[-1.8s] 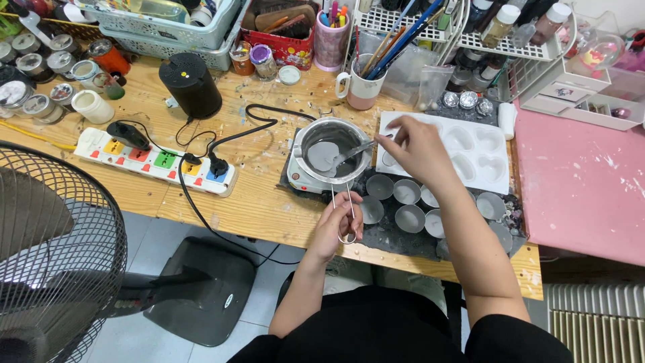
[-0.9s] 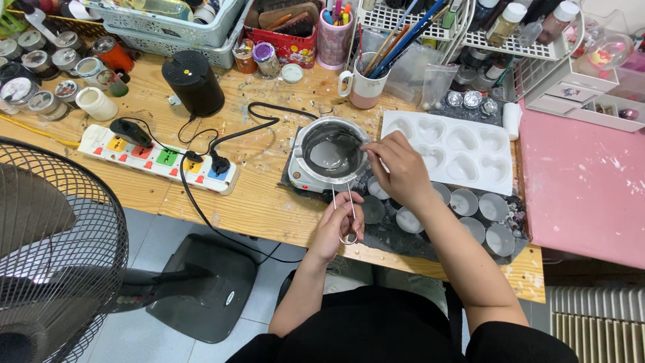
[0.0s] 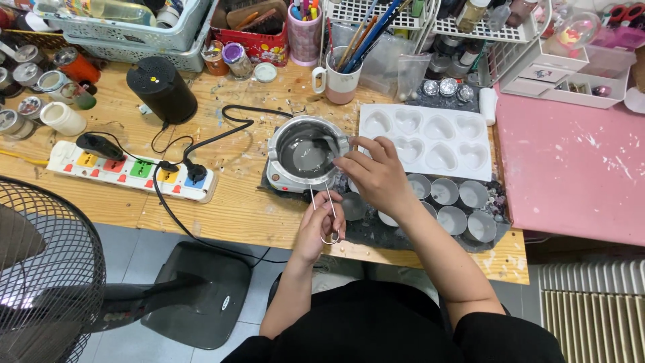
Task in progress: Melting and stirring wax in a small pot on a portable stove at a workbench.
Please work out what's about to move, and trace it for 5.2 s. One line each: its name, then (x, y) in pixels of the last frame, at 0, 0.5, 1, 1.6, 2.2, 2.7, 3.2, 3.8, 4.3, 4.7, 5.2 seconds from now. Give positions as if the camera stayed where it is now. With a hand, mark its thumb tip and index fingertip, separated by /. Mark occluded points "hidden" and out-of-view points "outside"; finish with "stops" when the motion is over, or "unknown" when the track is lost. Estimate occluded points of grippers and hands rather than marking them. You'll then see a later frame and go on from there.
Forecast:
metal spoon: (334, 153) (338, 153) (326, 173) (331, 155) (315, 168) (335, 150) (332, 165) (296, 157) (330, 128) (327, 149) (339, 148)
left hand: (327, 203)/(338, 200) (330, 204)/(341, 202) (329, 204)/(341, 202) (328, 204)/(340, 203) (307, 202)/(327, 204) (273, 208)/(291, 199) (269, 205)/(281, 197) (270, 205)/(279, 186) (296, 221)/(305, 199) (329, 213)/(344, 216) (346, 196)/(355, 204)
right hand: (342, 171)/(335, 162) (358, 159)/(350, 156) (345, 194)/(338, 184) (343, 170)/(339, 161) (328, 174)/(325, 168) (347, 151)/(345, 150) (341, 165)/(338, 161) (308, 156)/(305, 154) (345, 135)/(339, 128) (348, 152)/(341, 147) (362, 136)/(359, 137)

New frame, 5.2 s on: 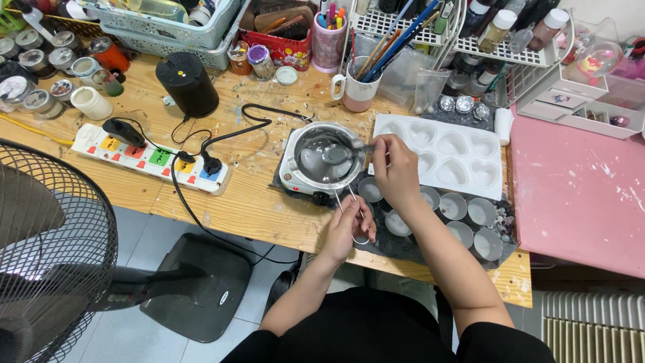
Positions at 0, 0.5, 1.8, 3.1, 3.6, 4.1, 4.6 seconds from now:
metal spoon: (353, 152) (352, 165) (350, 165) (355, 159) (342, 180) (338, 172) (345, 163)
right hand: (377, 142)/(374, 144) (377, 145)/(373, 151) (380, 145)/(373, 151) (384, 144)/(375, 150) (363, 177)/(358, 177) (361, 174)/(357, 172) (381, 150)/(372, 154)

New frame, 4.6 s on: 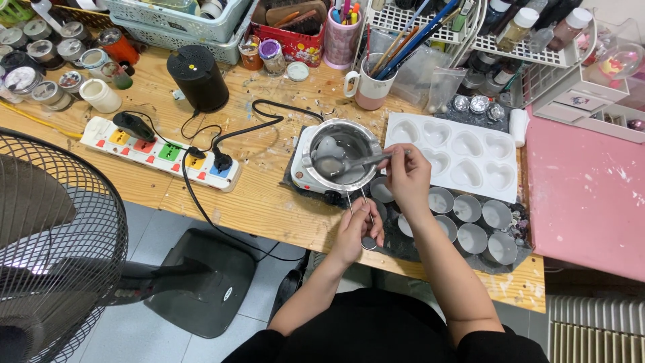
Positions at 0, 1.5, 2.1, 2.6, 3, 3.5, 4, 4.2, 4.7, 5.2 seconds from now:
metal spoon: (357, 162) (360, 173) (359, 160) (361, 158) (342, 139) (340, 150) (360, 151) (364, 157) (359, 151) (360, 148)
left hand: (365, 204)/(373, 215) (361, 205)/(371, 213) (353, 202)/(364, 209) (345, 203)/(360, 211) (333, 201)/(356, 215) (327, 197)/(344, 217) (332, 197)/(350, 215) (334, 197)/(352, 214) stops
right hand: (394, 149)/(384, 153) (376, 185)/(374, 178) (373, 174)/(371, 169) (378, 163)/(376, 162) (351, 133)/(354, 130) (352, 152)/(347, 149) (380, 151)/(367, 146) (370, 155)/(372, 148) (381, 148)/(377, 145) (379, 164)/(371, 153)

